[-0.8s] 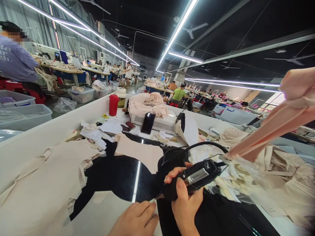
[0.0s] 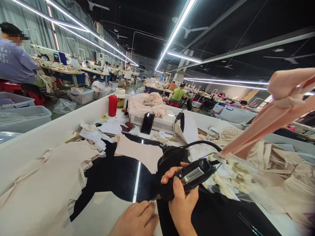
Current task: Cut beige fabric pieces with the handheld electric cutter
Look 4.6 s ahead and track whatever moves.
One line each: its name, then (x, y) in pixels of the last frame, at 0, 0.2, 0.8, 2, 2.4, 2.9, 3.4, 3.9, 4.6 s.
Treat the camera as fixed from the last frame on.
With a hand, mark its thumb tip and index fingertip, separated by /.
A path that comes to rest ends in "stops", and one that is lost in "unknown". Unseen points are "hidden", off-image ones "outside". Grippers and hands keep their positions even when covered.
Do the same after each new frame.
black handheld electric cutter: (188, 178) (193, 177) (230, 216) (221, 216) stops
beige fabric piece with a seam: (104, 215) (104, 215) (115, 209) (118, 209) (117, 208) (116, 208) (118, 210) (115, 207) (116, 208)
left hand: (159, 227)/(156, 216) (158, 227)/(154, 214) outside outside/(172, 235) outside/(170, 234) outside/(170, 233) outside outside/(171, 234) outside/(172, 235)
right hand: (174, 173)/(181, 167) (178, 173)/(186, 166) (213, 209)/(218, 196) (209, 213)/(216, 200) (206, 211)/(213, 197) (205, 210)/(213, 197) (205, 211)/(213, 198) (203, 209)/(212, 197) (203, 207)/(213, 197)

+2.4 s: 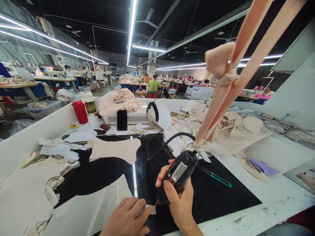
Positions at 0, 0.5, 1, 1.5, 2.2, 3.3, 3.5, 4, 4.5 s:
black handheld electric cutter: (178, 176) (179, 175) (178, 176) (177, 175) (179, 175) (185, 180) (186, 182) (177, 173) (172, 172)
beige fabric piece with a seam: (96, 210) (96, 210) (97, 211) (96, 210) (96, 210) (92, 212) (91, 215) (92, 217) (92, 219)
left hand: (149, 223)/(151, 208) (150, 220)/(151, 208) (151, 230)/(152, 213) (154, 224)/(152, 208) (154, 222)/(153, 209) (143, 220)/(145, 209) (145, 222)/(145, 210) (148, 224)/(145, 211) (148, 222)/(146, 211)
right hand: (163, 177)/(170, 165) (164, 177)/(170, 165) (163, 178)/(170, 166) (162, 177)/(169, 165) (163, 175)/(170, 165) (170, 180)/(175, 170) (171, 182)/(176, 171) (163, 174)/(168, 163) (159, 174)/(163, 164)

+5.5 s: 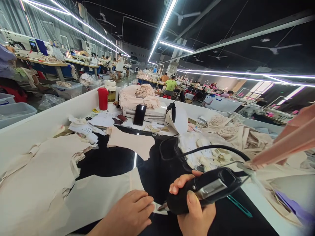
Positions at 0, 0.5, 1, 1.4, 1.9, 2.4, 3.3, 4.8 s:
black handheld electric cutter: (207, 190) (209, 193) (208, 192) (204, 172) (197, 169) (190, 168) (177, 162) (178, 165)
beige fabric piece with a seam: (103, 197) (103, 197) (104, 197) (126, 189) (138, 204) (133, 204) (128, 206) (125, 208)
left hand: (151, 222)/(154, 208) (152, 221)/(154, 209) (152, 215)/(154, 206) (119, 199)/(135, 199) (136, 199)/(145, 195) (139, 216)/(144, 197) (137, 218)/(141, 194) (136, 216)/(142, 196)
right hand: (188, 186)/(193, 175) (189, 188)/(193, 177) (191, 187)/(195, 177) (189, 168)/(196, 163) (181, 169)/(185, 165) (175, 168)/(179, 165) (163, 165)/(168, 162) (163, 166)/(167, 163)

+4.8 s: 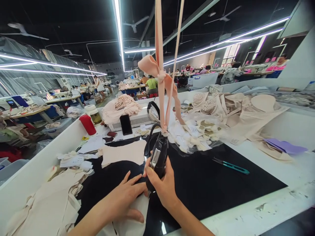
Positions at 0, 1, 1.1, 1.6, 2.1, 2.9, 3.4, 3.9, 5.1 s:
black handheld electric cutter: (158, 159) (159, 174) (159, 174) (157, 176) (164, 165) (159, 170) (160, 167) (162, 163) (147, 155)
beige fabric piece with a seam: (132, 220) outside outside outside (128, 231) (119, 230) (130, 225) (126, 221) (131, 212)
left hand: (144, 224)/(146, 201) (144, 225)/(156, 188) (144, 225)/(157, 187) (144, 225)/(157, 190) (135, 213)/(138, 216) (124, 221)/(133, 219) (138, 198)/(140, 201) (135, 198)/(137, 202) (130, 198)/(138, 197)
right hand: (145, 166)/(150, 161) (144, 183)/(151, 167) (143, 184)/(150, 168) (143, 184)/(147, 172) (149, 175)/(156, 167) (145, 177)/(153, 164) unknown

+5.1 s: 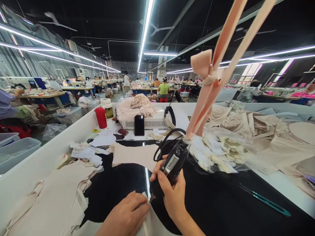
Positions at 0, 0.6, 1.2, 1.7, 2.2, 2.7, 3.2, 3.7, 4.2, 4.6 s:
black handheld electric cutter: (173, 165) (180, 169) (179, 175) (186, 177) (185, 179) (184, 179) (222, 203) (231, 210) (230, 205) (213, 202)
beige fabric piece with a seam: (143, 227) (144, 231) (143, 233) (141, 235) (126, 228) (125, 230) (125, 230) (126, 234) (123, 234) (122, 234)
left hand: (143, 210)/(151, 210) (146, 214)/(151, 212) (149, 219)/(153, 219) (148, 220)/(153, 218) (158, 233)/(158, 226) (155, 228)/(157, 231) (166, 235)/outside outside outside outside
right hand: (157, 168)/(163, 162) (164, 172)/(170, 165) (162, 178)/(168, 169) (169, 178)/(174, 168) (169, 182)/(174, 171) (167, 183)/(172, 172) (204, 203)/(204, 186) (210, 209)/(210, 192) (207, 208)/(208, 189) (195, 202)/(196, 186)

